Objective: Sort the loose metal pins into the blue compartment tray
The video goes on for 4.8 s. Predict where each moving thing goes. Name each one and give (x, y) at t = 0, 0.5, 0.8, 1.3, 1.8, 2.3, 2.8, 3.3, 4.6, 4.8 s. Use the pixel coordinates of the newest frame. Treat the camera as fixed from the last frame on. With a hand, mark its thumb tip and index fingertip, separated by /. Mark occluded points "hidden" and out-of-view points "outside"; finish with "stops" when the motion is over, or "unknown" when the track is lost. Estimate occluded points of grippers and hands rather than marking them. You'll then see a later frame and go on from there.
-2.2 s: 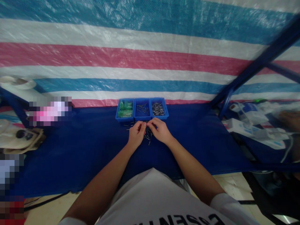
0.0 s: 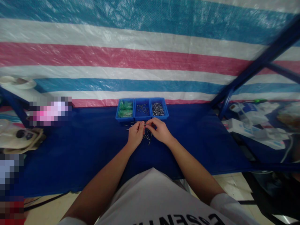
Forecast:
left hand: (144, 122)/(144, 131) (147, 124)/(147, 127) (144, 122)/(145, 130) (146, 124)/(146, 128) (143, 122)/(144, 132) (147, 124)/(147, 128) (144, 123)/(144, 132) (146, 124)/(146, 123) (147, 125)/(147, 125) (146, 124)/(146, 127)
right hand: (147, 126)/(146, 125) (149, 123)/(148, 125) (147, 125)/(147, 125) (148, 123)/(148, 127) (146, 127)/(146, 127) (148, 123)/(149, 127) (147, 125)/(147, 128) (149, 123)/(150, 130) stops

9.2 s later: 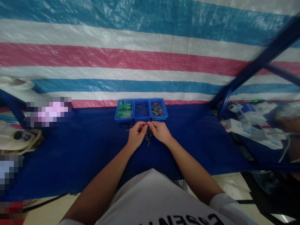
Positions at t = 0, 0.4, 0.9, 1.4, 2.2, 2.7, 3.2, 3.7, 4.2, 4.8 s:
left hand: (147, 125)/(147, 125) (145, 125)/(146, 127) (143, 123)/(144, 130) (146, 125)/(145, 123) (145, 124)/(145, 126) (146, 124)/(145, 125) (144, 123)/(145, 128) (145, 124)/(145, 123) stops
right hand: (148, 122)/(152, 131) (147, 124)/(149, 129) (146, 126)/(146, 127) (149, 123)/(148, 127) (148, 124)/(147, 127) (148, 123)/(147, 126) (147, 125)/(146, 126) (148, 124)/(147, 126) (146, 125)/(145, 124) (147, 124)/(147, 126)

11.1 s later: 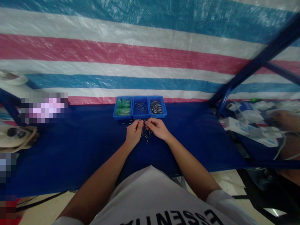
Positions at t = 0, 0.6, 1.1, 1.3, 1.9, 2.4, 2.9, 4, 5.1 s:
left hand: (142, 121)/(143, 128) (147, 124)/(145, 123) (139, 120)/(140, 120) (139, 121)/(140, 120) (139, 121)/(141, 120) (144, 123)/(143, 120) (143, 123)/(143, 120) (144, 123)/(140, 116) (143, 122)/(139, 116)
right hand: (145, 122)/(147, 127) (147, 119)/(150, 127) (147, 120)/(143, 117) (147, 124)/(145, 124) (149, 127)/(145, 126) (149, 122)/(147, 123) (148, 122)/(147, 124) (146, 122)/(146, 122) (146, 122)/(144, 120)

